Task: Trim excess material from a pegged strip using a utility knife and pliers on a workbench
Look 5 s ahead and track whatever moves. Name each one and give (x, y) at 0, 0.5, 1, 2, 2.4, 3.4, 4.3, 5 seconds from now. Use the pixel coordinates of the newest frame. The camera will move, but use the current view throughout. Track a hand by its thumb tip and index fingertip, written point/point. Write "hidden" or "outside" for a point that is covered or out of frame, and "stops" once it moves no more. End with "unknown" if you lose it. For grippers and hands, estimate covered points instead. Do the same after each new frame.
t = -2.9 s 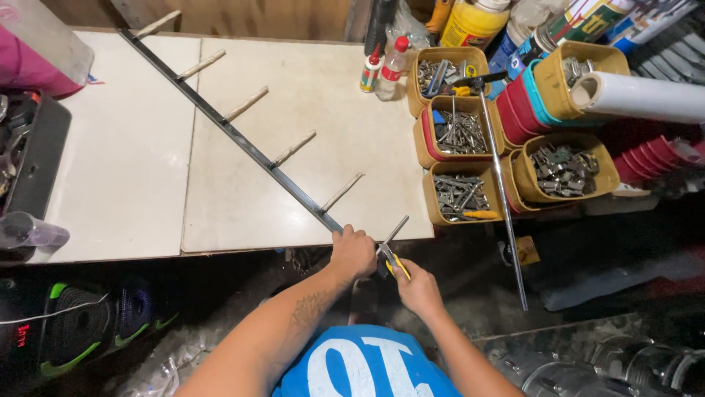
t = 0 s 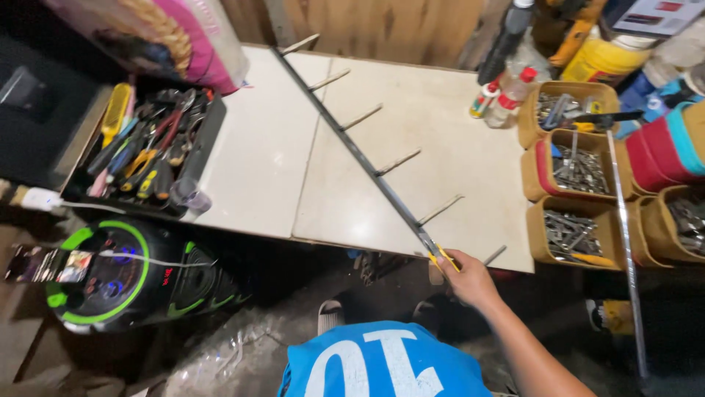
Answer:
yellow utility knife: (443, 256) (437, 257) (404, 279) (409, 236) (400, 238) (423, 222) (435, 223) (437, 225)
right hand: (441, 258)/(441, 252) (439, 261)/(440, 259) (406, 275)/(407, 268) (456, 201)/(451, 194) (453, 201)/(452, 199) (450, 202)/(447, 203) stops

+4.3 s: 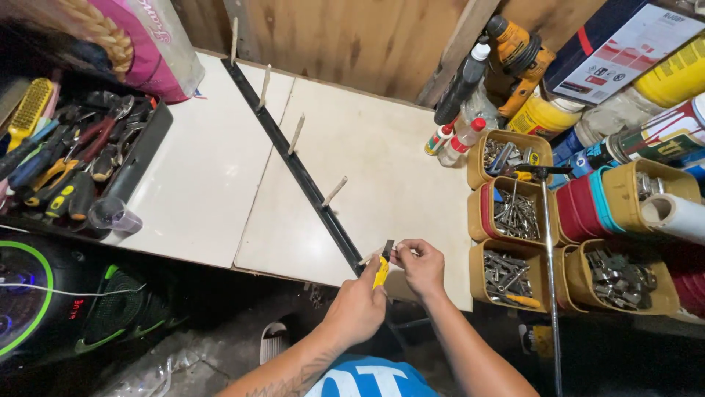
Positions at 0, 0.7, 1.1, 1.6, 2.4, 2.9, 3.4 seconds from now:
yellow utility knife: (382, 268) (384, 269) (359, 254) (385, 232) (375, 222) (369, 223) (363, 229)
left hand: (382, 286)/(376, 253) (381, 288)/(377, 256) (360, 273)/(353, 246) (389, 253)/(380, 233) (382, 242)/(376, 230) (374, 246)/(376, 241) (371, 247)/(363, 246)
right hand: (401, 243)/(397, 248) (401, 244)/(398, 248) (401, 246)/(397, 249) (401, 247)/(400, 247) (391, 244)/(390, 240) (395, 284)/(395, 266) (410, 276)/(405, 278)

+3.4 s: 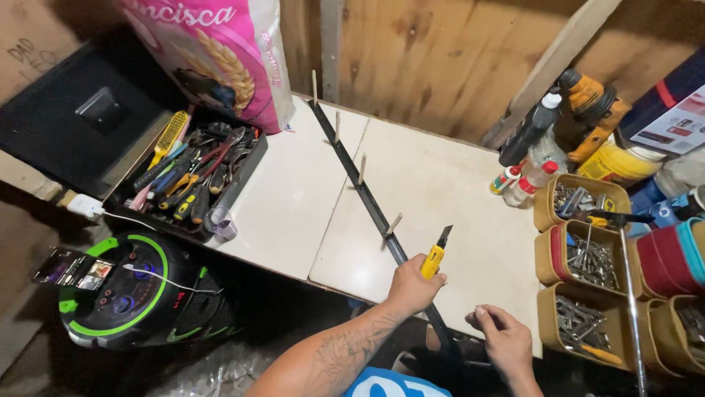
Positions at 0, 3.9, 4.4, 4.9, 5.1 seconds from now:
yellow utility knife: (435, 257) hidden hidden (259, 330) (295, 318)
right hand: (479, 309)/(473, 310) outside outside outside (437, 353)/(440, 350)

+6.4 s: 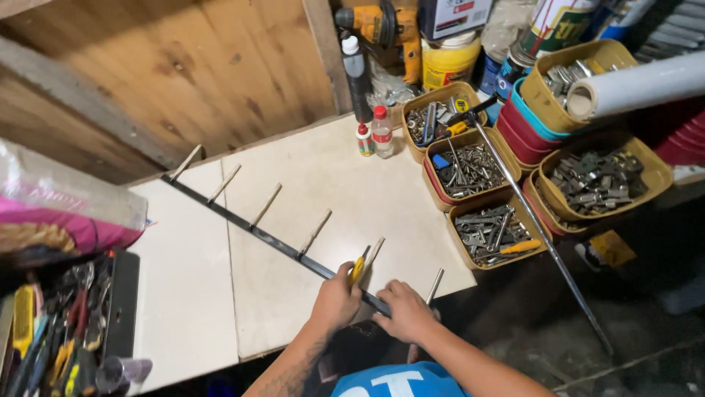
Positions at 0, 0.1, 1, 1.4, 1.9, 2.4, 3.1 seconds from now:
yellow utility knife: (358, 268) (361, 263) (366, 251) (371, 245) stops
left hand: (354, 286)/(352, 264) (357, 280)/(357, 258) (361, 265)/(363, 246) (362, 267)/(364, 248) (367, 270)/(368, 245) (368, 271)/(368, 247) (362, 284)/(368, 250)
right hand: (375, 315)/(380, 297) (375, 311)/(374, 283) (362, 305)/(370, 265) (366, 303)/(367, 257) (372, 298)/(370, 260) (367, 300)/(371, 261) (365, 300)/(371, 264)

